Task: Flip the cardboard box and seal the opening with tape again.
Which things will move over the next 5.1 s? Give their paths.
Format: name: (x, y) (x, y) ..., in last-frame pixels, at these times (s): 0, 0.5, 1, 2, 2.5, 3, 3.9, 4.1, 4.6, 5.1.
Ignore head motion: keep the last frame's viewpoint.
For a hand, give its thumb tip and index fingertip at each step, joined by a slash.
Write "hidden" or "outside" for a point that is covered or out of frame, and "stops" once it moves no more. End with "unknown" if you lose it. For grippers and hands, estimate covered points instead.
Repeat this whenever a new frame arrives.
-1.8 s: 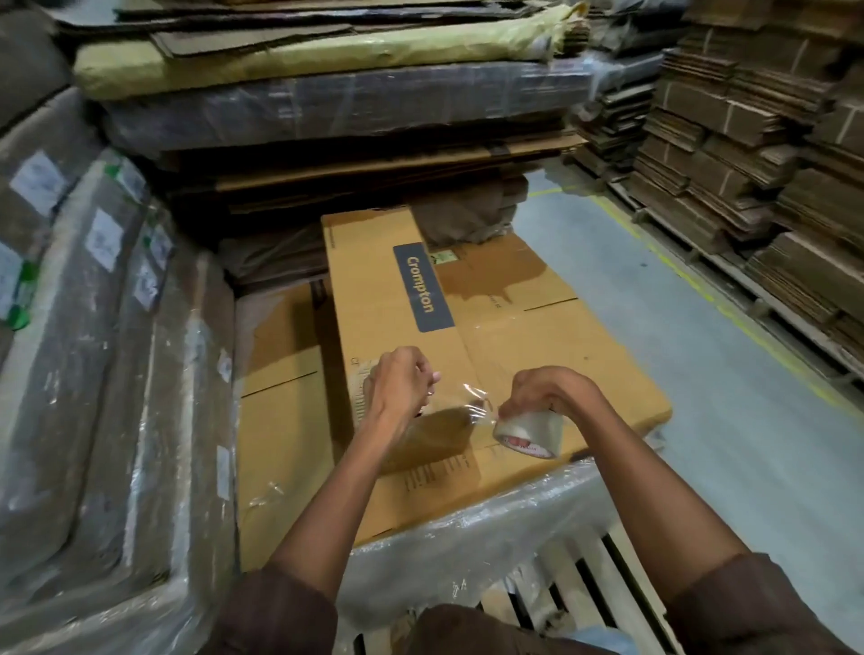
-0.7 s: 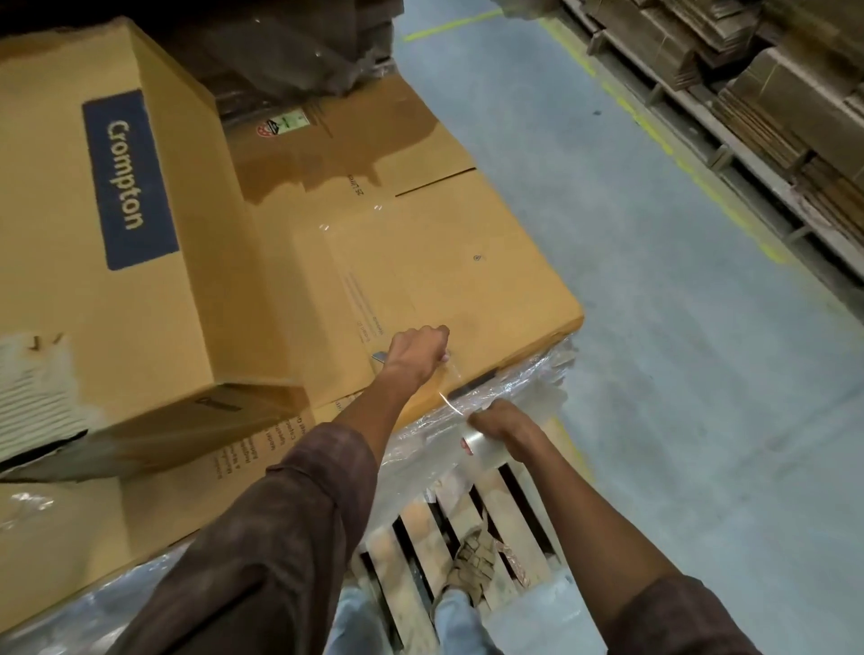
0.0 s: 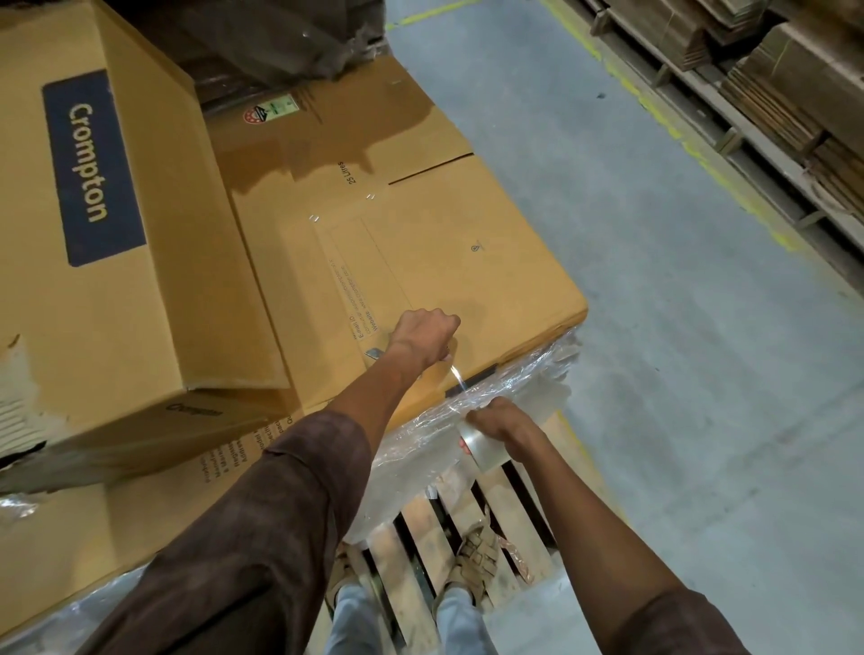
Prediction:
small metal knife: (374, 354) (374, 354) (374, 354) (374, 354) (368, 359) (402, 350) hidden hidden hidden (490, 353)
left hand: (441, 346)/(438, 331) (439, 345)/(441, 322) (417, 345)/(422, 310) (467, 421)/(468, 421) unknown
right hand: (467, 420)/(486, 412) (474, 427)/(479, 426) (475, 425)/(480, 430) (467, 414)/(476, 431) (397, 381)/(398, 351) (429, 367)/(429, 355) (515, 419)/(492, 410) (513, 414)/(491, 408) (512, 414)/(491, 404) (499, 362)/(499, 359)

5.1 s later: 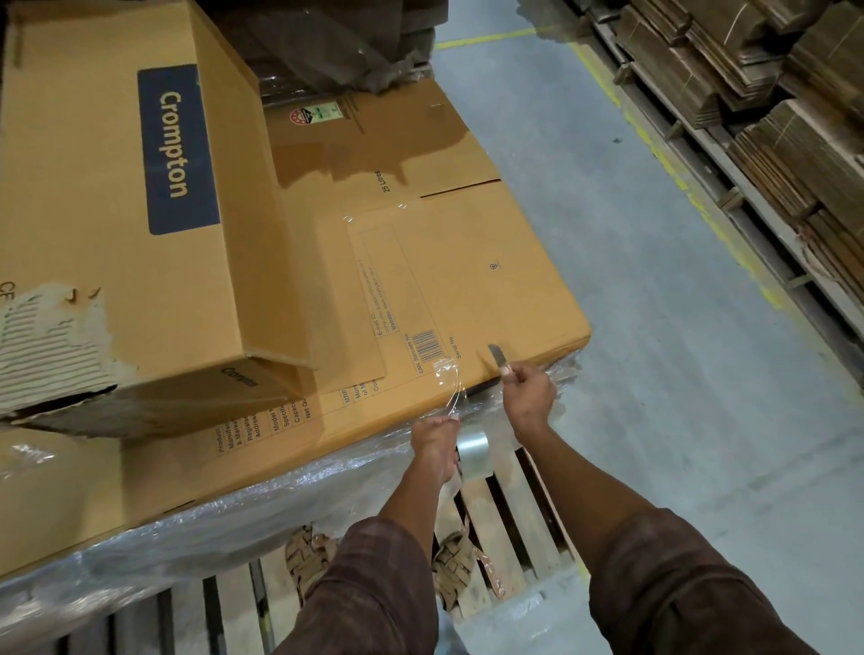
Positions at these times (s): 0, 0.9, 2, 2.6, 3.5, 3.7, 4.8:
roll of clear tape: (473, 452) (469, 456) (446, 311) stops
strip of clear tape: (452, 388) (450, 390) (442, 379) (402, 330) (54, 250) (3, 264) (29, 402)
left hand: (462, 422)/(457, 421) (466, 423)/(460, 423) (445, 396)/(436, 410) (388, 330)/(390, 336) (11, 254)/outside outside outside
right hand: (506, 373)/(506, 370) (458, 423)/(470, 442) (445, 338)/(444, 319) (400, 322)/(409, 343) (95, 253)/(115, 252) (41, 248)/(71, 265) (79, 372)/(82, 401)

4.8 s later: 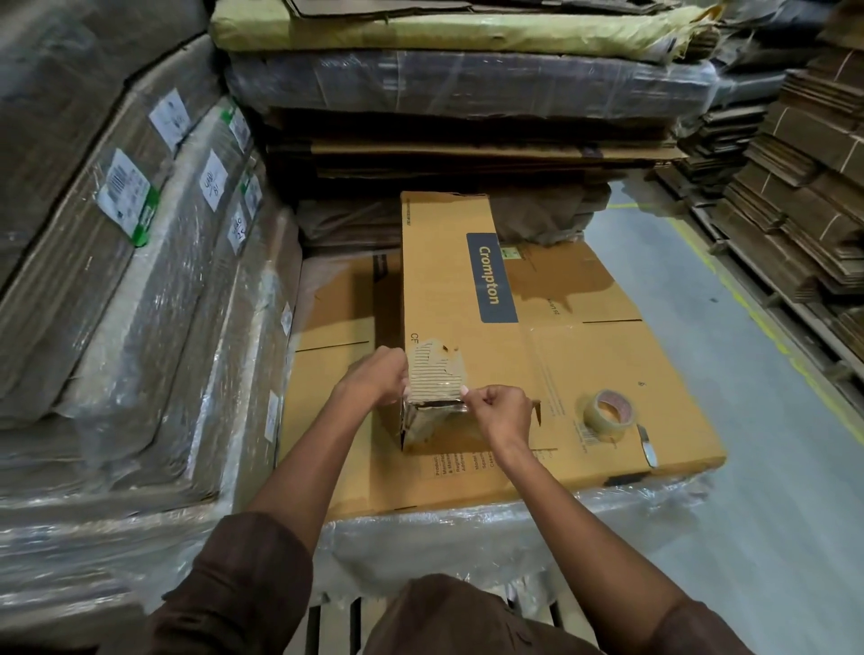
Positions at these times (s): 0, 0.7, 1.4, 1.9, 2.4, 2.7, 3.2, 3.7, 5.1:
strip of clear tape: (436, 398) (435, 402) (440, 402) (444, 396) (447, 394) (447, 395) (460, 403) (462, 405) (460, 410)
left hand: (405, 386)/(402, 393) (422, 400)/(406, 385) (426, 397)/(387, 396) (425, 389)/(418, 381) (434, 386)/(420, 378) (420, 387)/(421, 385) (464, 391)/(426, 386) (441, 399)/(422, 367) (464, 424)/(440, 379)
right hand: (461, 388)/(465, 404) (455, 398)/(468, 418) (451, 385)/(490, 409) (465, 391)/(496, 407) (460, 393)/(492, 405) (471, 399)/(486, 418) (469, 387)/(500, 406) (480, 396)/(506, 400) (473, 422)/(483, 382)

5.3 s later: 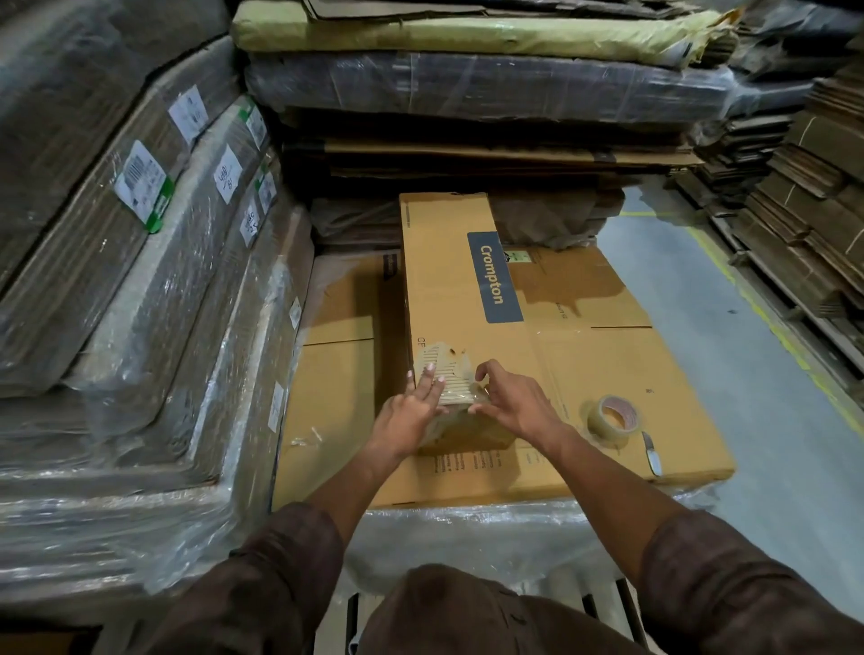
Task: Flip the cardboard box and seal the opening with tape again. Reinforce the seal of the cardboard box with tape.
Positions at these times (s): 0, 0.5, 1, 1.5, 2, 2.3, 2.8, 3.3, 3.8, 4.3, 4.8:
Crompton cardboard box: (462, 319) (462, 319) (462, 319) (465, 329) (456, 330) (436, 328) (430, 341) (473, 329) (499, 313) (455, 327) (460, 316)
left hand: (439, 408)/(440, 372) (432, 410)/(436, 374) (419, 421)/(441, 387) (442, 367)/(428, 341) (441, 377)/(424, 350) (391, 383)/(392, 360) (368, 387)/(377, 371) (448, 342)/(438, 319) (521, 325)/(507, 297) (412, 340)/(401, 284) (452, 317)/(432, 289)
right hand: (469, 408)/(479, 378) (469, 412)/(475, 379) (509, 376)/(508, 348) (521, 368)/(537, 368) (517, 367)/(542, 366) (474, 376)/(508, 373) (460, 376)/(488, 364) (535, 367)/(551, 362) (523, 296)/(543, 302) (468, 416)/(459, 343) (561, 365)/(532, 320)

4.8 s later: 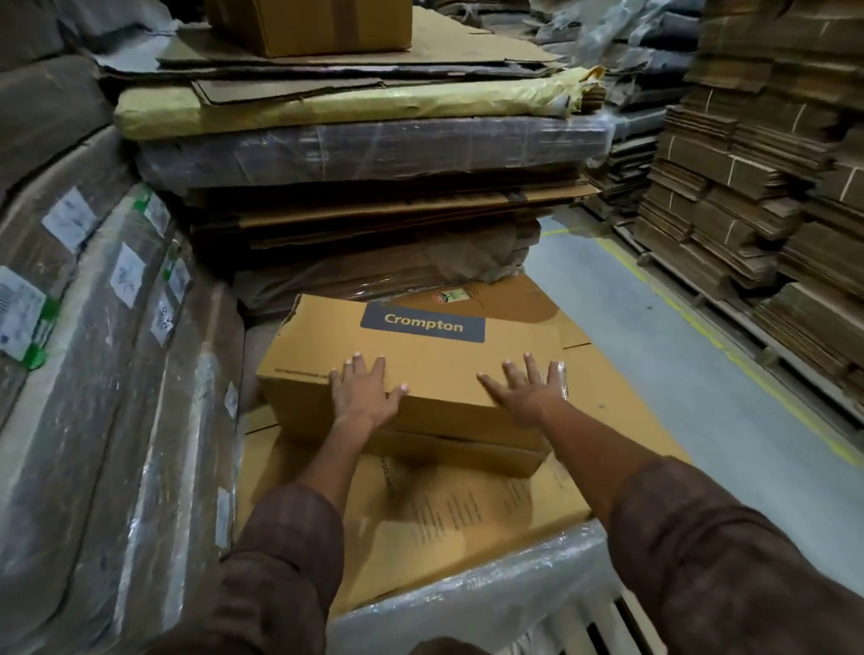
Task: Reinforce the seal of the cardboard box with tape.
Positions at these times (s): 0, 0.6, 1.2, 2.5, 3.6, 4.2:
Crompton cardboard box: (412, 375) (394, 376) (398, 365) (394, 366) (398, 377) (398, 377)
roll of clear tape: (580, 443) (580, 443) (580, 443) (580, 443) (581, 441) (568, 426)
left hand: (403, 381)/(378, 354) (411, 385)/(378, 383) (377, 414)/(319, 420) (384, 473)/(343, 388) (563, 398)/(551, 397) (547, 380)/(536, 379)
right hand: (520, 409)/(483, 369) (410, 390)/(469, 366) (422, 341)/(443, 362) (418, 472)/(439, 377) (587, 453)/(585, 439) (568, 415)/(576, 415)

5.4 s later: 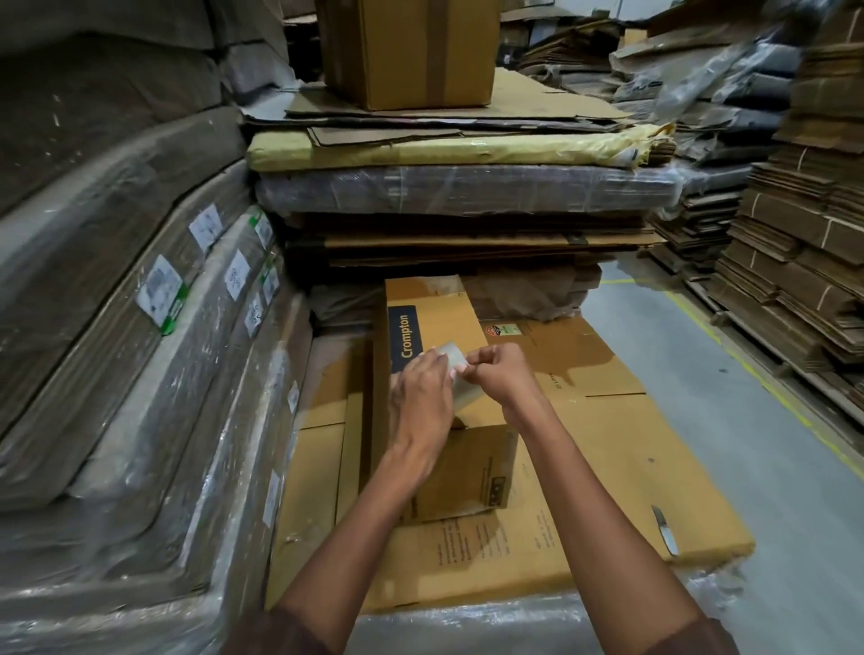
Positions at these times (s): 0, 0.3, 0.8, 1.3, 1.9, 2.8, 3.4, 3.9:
roll of clear tape: (456, 377) (439, 370) (454, 375) (455, 403) (444, 409) (459, 399) stops
left hand: (448, 374)/(443, 354) (438, 386)/(436, 365) (438, 367)/(432, 358) (439, 385)/(436, 380) (415, 417)/(418, 403) (441, 392)/(431, 366) (436, 387)/(429, 340) (436, 384)/(441, 373)
right hand: (453, 368)/(460, 368) (441, 358)/(451, 359) (447, 359)/(456, 362) (444, 380)/(453, 389) (436, 445)/(434, 435) (452, 411)/(451, 415) (455, 410)/(452, 412) (460, 405)/(463, 417)

